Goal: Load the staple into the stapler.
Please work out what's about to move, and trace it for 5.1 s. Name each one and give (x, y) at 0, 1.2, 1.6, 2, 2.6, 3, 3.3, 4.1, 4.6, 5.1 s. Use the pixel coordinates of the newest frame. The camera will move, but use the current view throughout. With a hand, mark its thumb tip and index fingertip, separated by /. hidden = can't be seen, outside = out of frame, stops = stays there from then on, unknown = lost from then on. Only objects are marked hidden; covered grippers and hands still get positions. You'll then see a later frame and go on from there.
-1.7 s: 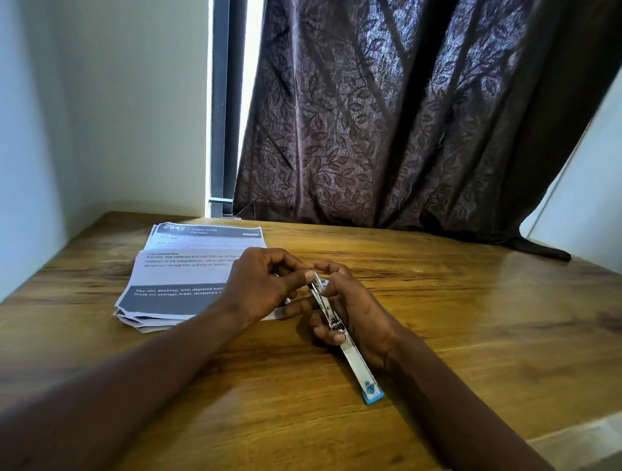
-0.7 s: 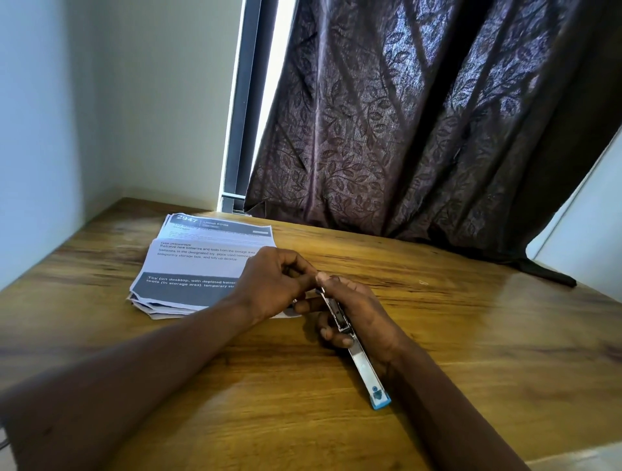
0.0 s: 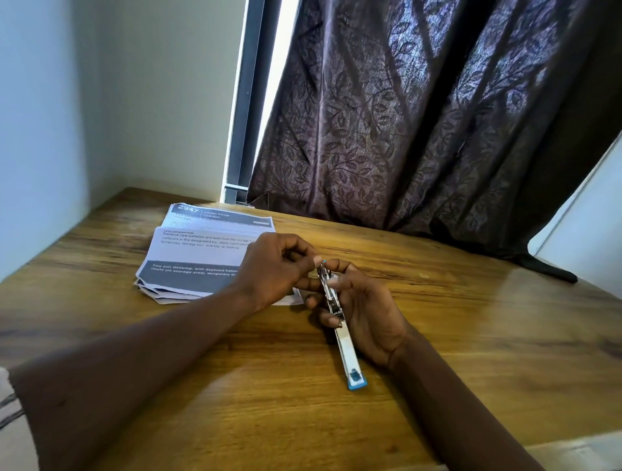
silver stapler with blue tips: (338, 318) (341, 317) (340, 319) (339, 319) (336, 320) (334, 317) (333, 317) (330, 312) (326, 305) (333, 305)
left hand: (317, 261)/(315, 260) (330, 276)/(337, 270) (332, 274)/(336, 270) (332, 277)/(336, 274) (330, 280)/(333, 278) (331, 278)/(328, 272) (328, 281)/(326, 279) (312, 270)/(316, 255) (304, 256)/(310, 246) (306, 255)/(314, 247)
right hand: (325, 285)/(317, 266) (339, 256)/(308, 267) (350, 248)/(320, 261) (349, 244)/(322, 256) (352, 243)/(321, 256) (349, 243)/(314, 256) (354, 239)/(321, 255) (322, 297)/(316, 251) (306, 290)/(311, 249) (318, 274)/(314, 251)

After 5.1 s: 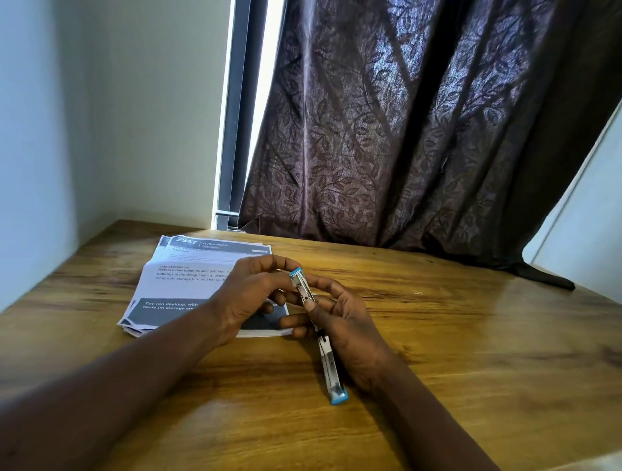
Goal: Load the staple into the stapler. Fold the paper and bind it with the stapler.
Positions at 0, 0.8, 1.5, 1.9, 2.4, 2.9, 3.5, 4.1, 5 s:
silver stapler with blue tips: (321, 332) (297, 272) (313, 290) (316, 298) (342, 275) (355, 297) stops
printed paper numbered 2947: (208, 281) (208, 281) (208, 281) (208, 281) (208, 281) (208, 281) (208, 281) (178, 273) (182, 270)
left hand: (292, 282)/(301, 273) (272, 255)/(259, 240) (309, 264)/(323, 279) (313, 283)/(323, 285) (309, 276)/(307, 274) (310, 302)/(305, 286) (232, 278)/(216, 251) (212, 275)/(203, 255) (208, 276)/(202, 241)
right hand: (304, 300)/(300, 277) (300, 316)/(313, 266) (305, 298)/(321, 265) (307, 303)/(314, 274) (340, 284)/(341, 267) (356, 295)/(364, 291) (258, 260)/(284, 251) (246, 266)/(256, 258) (249, 260)/(251, 251)

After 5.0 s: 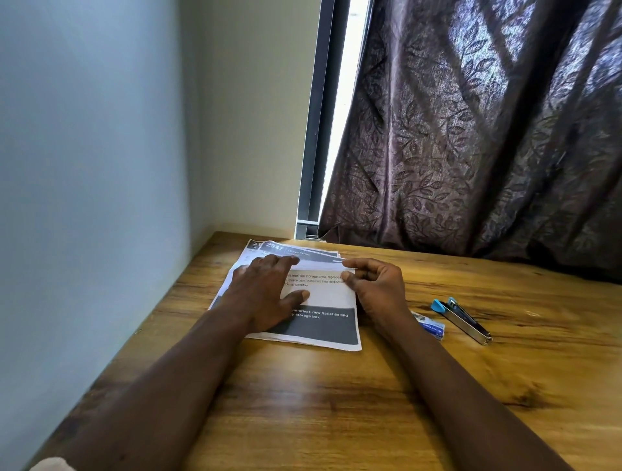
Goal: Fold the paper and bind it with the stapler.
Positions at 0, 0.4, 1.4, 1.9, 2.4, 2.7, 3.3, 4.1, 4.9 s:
printed paper numbered 2947: (299, 288) (306, 281) outside outside outside outside outside (610, 377) (579, 367)
left hand: (306, 288)/(297, 253) (306, 276)/(292, 243) (439, 242)/(444, 220) (565, 351)/(579, 343) (555, 417)/(545, 409) (541, 388)/(514, 376) outside/(567, 395) (567, 380)/(544, 336) (524, 353)/(506, 316)
right hand: (342, 273)/(344, 264) (350, 265)/(353, 257) outside outside outside/(600, 360) (562, 382)/(548, 349) (562, 379)/(545, 347) (566, 379)/(547, 344) (570, 366)/(572, 330)

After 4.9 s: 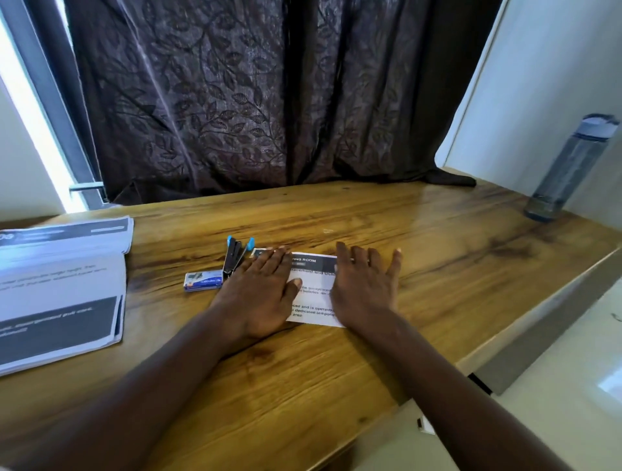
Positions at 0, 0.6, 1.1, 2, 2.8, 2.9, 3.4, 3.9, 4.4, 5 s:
silver stapler with blue tips: (234, 258) (234, 258) (234, 258) (229, 234) (223, 236) (223, 234) (224, 238) (232, 242) stops
printed paper numbered 2947: (313, 287) (310, 292) (309, 290) (305, 288) (303, 289) (302, 288) (302, 286) (296, 288) (294, 286) (293, 292)
left hand: (299, 278)/(292, 246) (301, 281)/(295, 253) (249, 238)/(223, 222) (232, 239)/(225, 231) (221, 235)/(221, 225) (219, 232)/(221, 218) (216, 231)/(229, 214) (229, 234)/(238, 227) (230, 234)/(238, 229) (236, 228)/(243, 222)
right hand: (336, 274)/(341, 242) (302, 239)/(301, 236) (278, 245)/(291, 248) (264, 254)/(273, 253) (261, 255)/(268, 251) (260, 255)/(264, 249) (257, 253)/(262, 246) (252, 259)/(254, 248) (236, 266)/(249, 243) (234, 259)/(244, 257)

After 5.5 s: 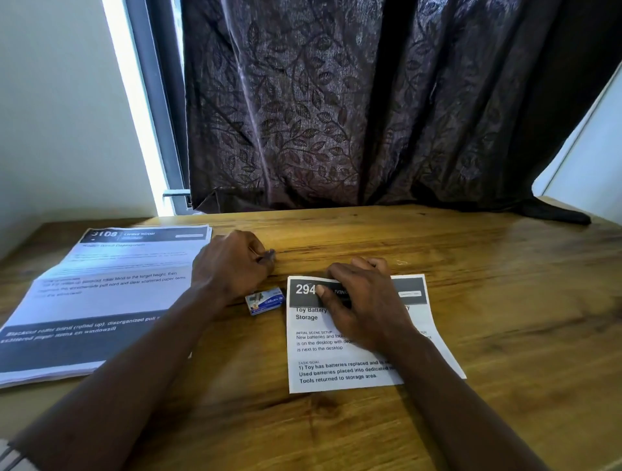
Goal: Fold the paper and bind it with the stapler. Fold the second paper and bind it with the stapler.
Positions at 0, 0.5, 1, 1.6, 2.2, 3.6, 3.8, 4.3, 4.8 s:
silver stapler with blue tips: (266, 256) (260, 264) (254, 271) stops
printed paper numbered 2947: (365, 332) (380, 315) (393, 238) (393, 246) stops
printed paper numbered 3108: (119, 294) (119, 294) (119, 294) (119, 294) (119, 294) (105, 272) (129, 231) (359, 295) (357, 340)
left hand: (275, 251)/(262, 250) (334, 272)/(335, 271) (352, 220)/(343, 216) (361, 216)/(333, 214) (115, 280)/(84, 257) (103, 266)/(81, 236) (62, 248)/(67, 217) (292, 327)/(296, 309) (329, 381)/(343, 350)
right hand: (318, 285)/(325, 286) (348, 259)/(355, 254) (357, 288)/(396, 247) (354, 293)/(378, 272) (239, 285)/(251, 253) (173, 232)/(161, 212) (218, 211)/(199, 202) (435, 324)/(444, 325) (385, 334)/(375, 302)

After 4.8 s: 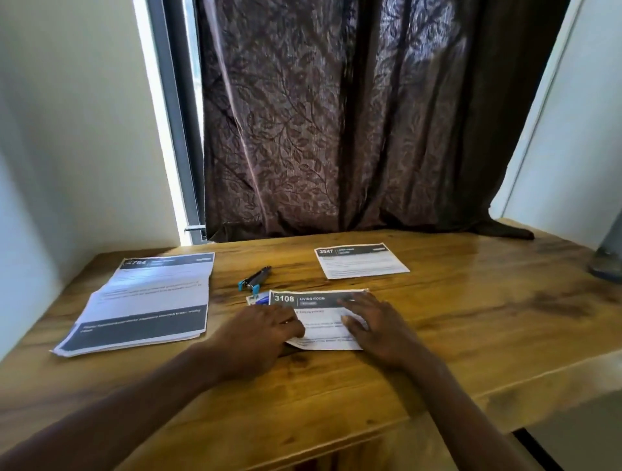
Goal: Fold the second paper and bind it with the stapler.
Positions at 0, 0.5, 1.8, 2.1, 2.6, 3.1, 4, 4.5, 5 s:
silver stapler with blue tips: (256, 280) (256, 280) (256, 280) (256, 280) (256, 280) (256, 280) (256, 275) (263, 253) (274, 265)
printed paper numbered 3108: (323, 320) (320, 324) (320, 324) (321, 321) (328, 329) (325, 326) (327, 332) (327, 330) (329, 327)
left hand: (301, 345)/(312, 327) (342, 334)/(335, 328) (287, 346)/(308, 323) (290, 346)/(307, 324) (292, 345)/(305, 324) (276, 294)/(279, 281) (265, 279)/(256, 274) (261, 251)/(271, 255) (276, 268)/(281, 272)
right hand: (343, 316)/(338, 297) (341, 317)/(337, 299) (331, 327)/(358, 293) (375, 311)/(403, 290) (292, 289)/(300, 292) (286, 281)/(293, 288) (283, 298)/(287, 293) (288, 290)/(292, 288) (290, 286)/(292, 281)

